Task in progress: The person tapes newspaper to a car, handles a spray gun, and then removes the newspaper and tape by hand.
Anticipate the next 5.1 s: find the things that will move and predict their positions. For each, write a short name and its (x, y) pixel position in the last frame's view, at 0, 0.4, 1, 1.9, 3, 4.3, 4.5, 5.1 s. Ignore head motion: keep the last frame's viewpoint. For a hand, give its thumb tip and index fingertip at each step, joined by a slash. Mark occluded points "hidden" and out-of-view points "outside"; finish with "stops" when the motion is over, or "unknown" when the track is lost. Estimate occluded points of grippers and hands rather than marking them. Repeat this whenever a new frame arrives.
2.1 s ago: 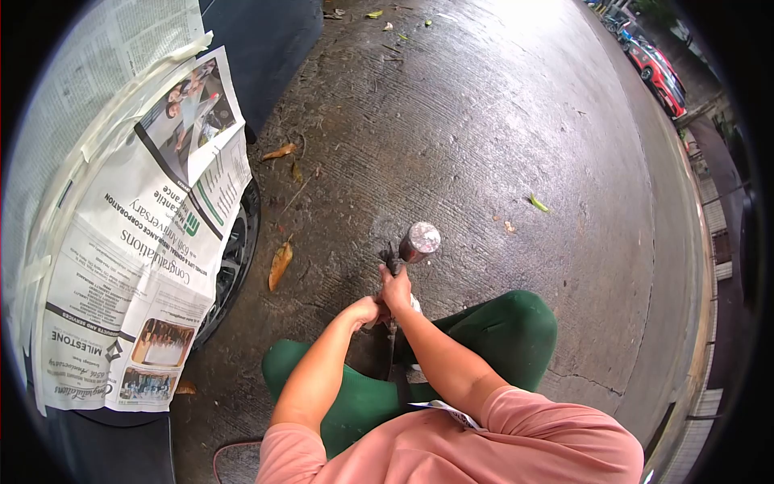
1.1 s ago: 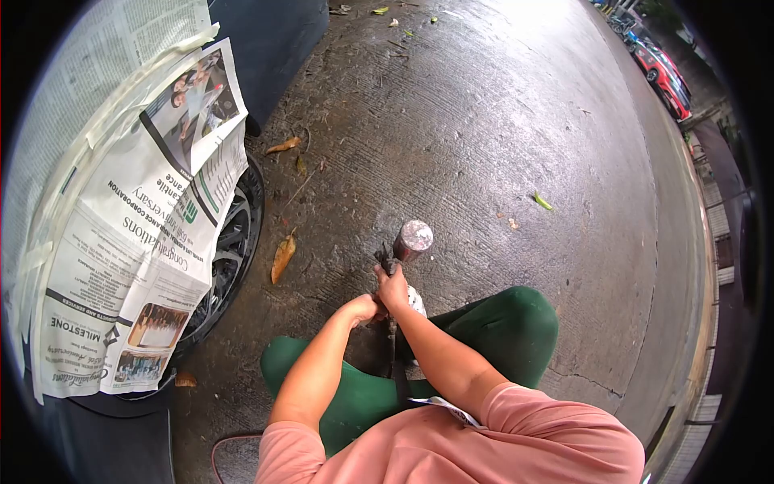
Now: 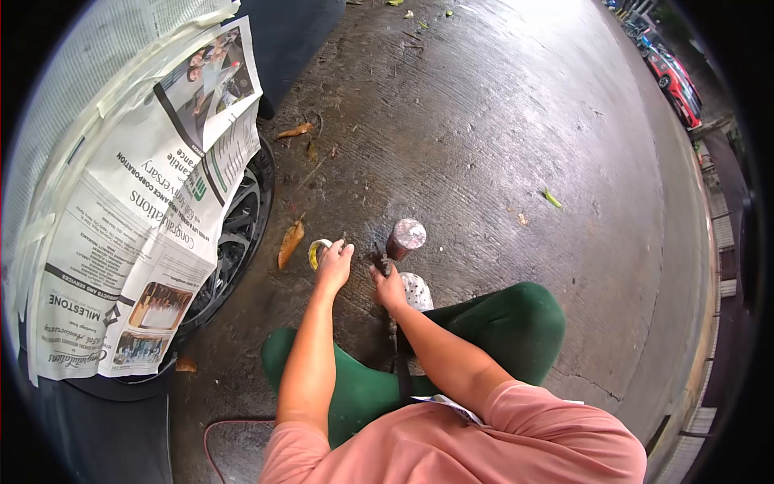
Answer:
paint-stained metal spray gun: (397, 246) (396, 247) (390, 251) (425, 241) (331, 214) (168, 86) (175, 109) (218, 142)
roll of masking tape: (319, 253) (347, 242) (357, 245) hidden (290, 222) (212, 246) (228, 247) (262, 251)
left hand: (350, 246)/(340, 241) (369, 260)/(371, 252) (374, 265)/(378, 258) (391, 299)/(394, 301) (289, 218)/(307, 222) (234, 285)/(238, 265) (263, 282)/(253, 279) (282, 289)/(278, 297)
right hand: (370, 267)/(381, 265) (371, 269)/(381, 268) (369, 279)/(373, 276) (396, 251)/(401, 258) (315, 259)/(323, 258) (110, 174)/(155, 161) (114, 242)/(152, 186) (181, 202)/(210, 200)

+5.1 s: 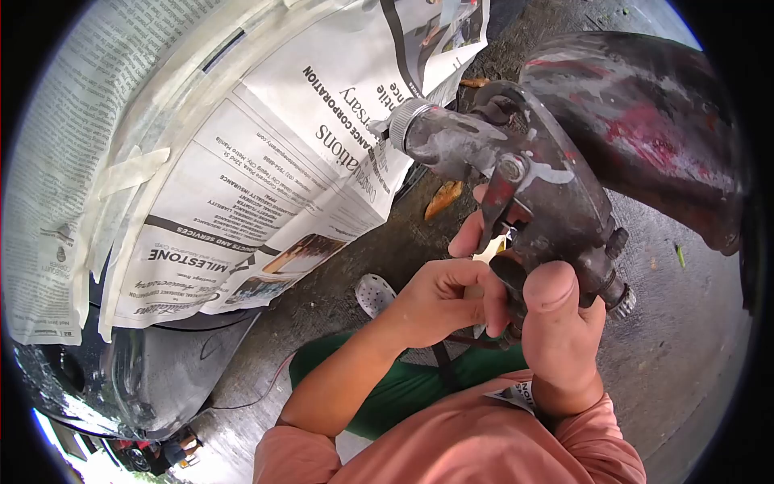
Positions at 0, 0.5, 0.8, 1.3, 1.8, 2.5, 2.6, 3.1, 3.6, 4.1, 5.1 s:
paint-stained metal spray gun: (568, 163) (644, 100) (644, 73) (621, 89) (615, 106) (621, 124) (628, 131) (606, 146) (625, 147) (599, 131) (635, 143)
left hand: (500, 311)/(494, 318) (499, 317)/(493, 322) (487, 303)/(481, 306) (480, 309)/(470, 313) (478, 302)/(481, 215) (493, 291)/(469, 184) (489, 292)/(476, 189) (478, 306)/(466, 199) (495, 297)/(504, 226) (493, 299)/(509, 254) (501, 293)/(511, 283)
right hand: (549, 277)/(482, 200) (468, 402)/(442, 279) (402, 384)/(429, 191) (382, 418)/(420, 189) (391, 403)/(434, 201) (424, 399)/(452, 218) (432, 394)/(459, 220) (386, 427)/(428, 235) (405, 381)/(447, 215) (385, 399)/(437, 207) (447, 360)/(477, 186)

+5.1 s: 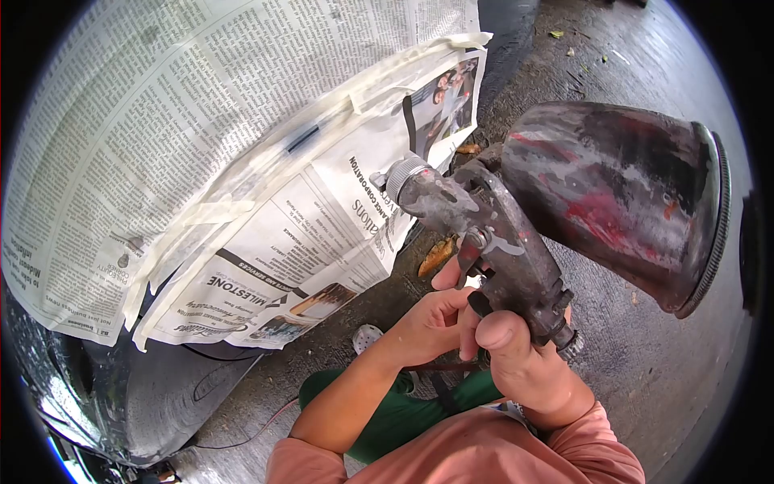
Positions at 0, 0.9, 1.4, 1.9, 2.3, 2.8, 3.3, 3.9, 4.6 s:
paint-stained metal spray gun: (542, 218) (529, 229) (518, 236) (598, 196) (563, 260) (558, 253) stops
roll of masking tape: hidden hidden hidden (446, 280) (459, 310) (475, 277) (467, 240) (500, 220) (491, 216)
left hand: (483, 322)/(490, 314) (475, 336)/(469, 266) (475, 328)/(481, 281) (480, 308)/(481, 299) (468, 317)/(464, 279) (466, 291)/(471, 273) (441, 258)/(436, 235) (279, 205)/(300, 182) (268, 200)/(296, 178)
right hand: (450, 329)/(462, 247) (456, 375)/(446, 283) (447, 391)/(440, 295) (583, 196)/(562, 184) (547, 245)/(539, 253) (533, 242)/(527, 252) (477, 220)/(462, 212) (504, 196)/(495, 188) (488, 200)/(480, 190)

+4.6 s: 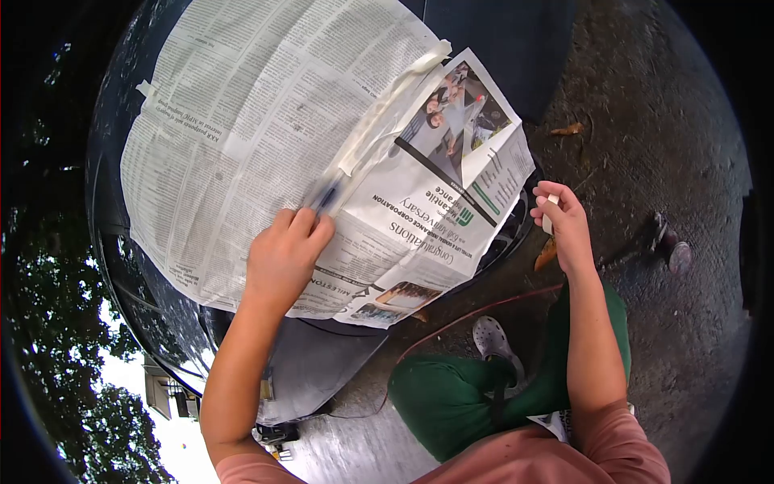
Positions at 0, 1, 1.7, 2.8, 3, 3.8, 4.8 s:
roll of masking tape: (550, 214) (552, 214) (549, 212) (472, 187) (384, 189) (380, 154) (392, 114)
left hand: (310, 239)/(321, 225) (309, 240)/(324, 221) (312, 235)/(325, 220) (556, 464)/(566, 460) (543, 466)/(575, 455) (504, 455)/(540, 453) (494, 449)/(536, 441)
right hand: (542, 198)/(538, 186) (543, 202)/(540, 188) (539, 200)/(536, 188) (450, 229)/(443, 218) (363, 229)/(357, 214) (355, 186)/(347, 173) (359, 146)/(371, 143)

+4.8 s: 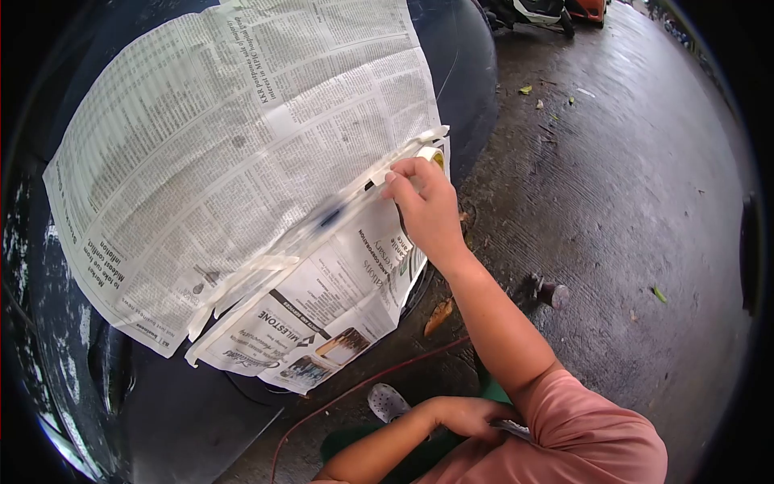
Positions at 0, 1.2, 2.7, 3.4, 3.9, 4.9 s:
roll of masking tape: (431, 161) (491, 133) (418, 176) (411, 170) (443, 192) (396, 211)
text-covered newspaper sheet: (248, 157) (252, 152) (153, 165) (172, 165) (183, 164) (172, 139)
left hand: (498, 443)/(522, 426) (492, 432)/(516, 410) (242, 381)/(189, 341) (263, 378)/(208, 339) (270, 370)/(216, 329) (274, 242)/(257, 192)
right hand: (391, 176)/(394, 179) (452, 117)/(448, 127) (372, 199)/(375, 189) (365, 195)/(376, 193) (398, 219)/(407, 214) (367, 252)/(375, 247)

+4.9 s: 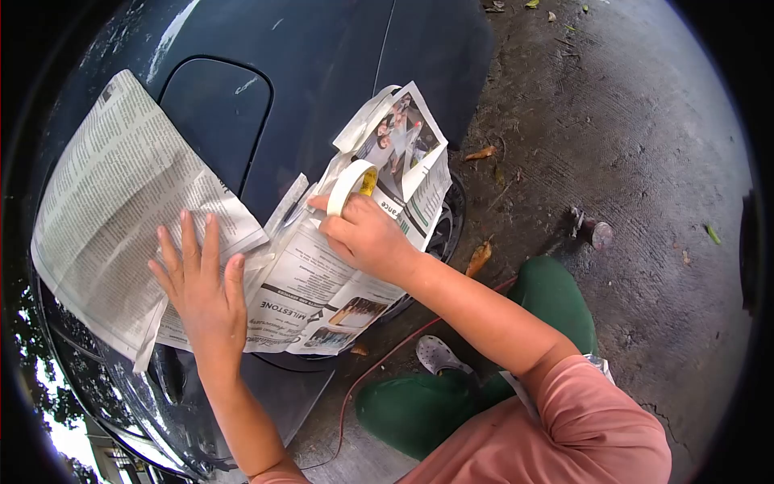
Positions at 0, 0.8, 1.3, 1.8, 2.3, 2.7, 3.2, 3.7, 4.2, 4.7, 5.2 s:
roll of masking tape: (352, 188) (354, 201) (354, 201) (355, 203) (355, 199) (349, 211) (355, 203) (353, 197) (363, 174) (355, 171) (358, 159)
text-covered newspaper sheet: (131, 218) (152, 227) stops
strip of masking tape: (287, 204) (293, 207) (296, 209) (268, 246) (249, 249) (242, 250) (248, 262) (257, 261) (255, 261) stops
strip of masking tape: hidden hidden hidden (299, 210) (299, 210) (299, 210) (299, 210) (299, 210) (308, 191) (302, 199) (307, 189)
left hand: (233, 257)/(208, 222) (299, 184)/(300, 178) (287, 206)/(289, 199) (262, 286)/(263, 280) (244, 260)/(240, 243) (252, 268)/(234, 252) (253, 269)/(230, 255) (255, 271)/(234, 256) (256, 271)/(234, 256) (250, 271)/(232, 262) (243, 274)/(235, 270)
right hand: (331, 236)/(334, 231) (340, 242)/(345, 241) (337, 244)/(342, 241) (339, 243)/(343, 241) (337, 242)/(333, 236) (333, 236)/(324, 231) (339, 233)/(328, 232) (323, 230)/(315, 217) (313, 199)/(312, 188) (313, 205)/(309, 191) (318, 193)/(314, 182)

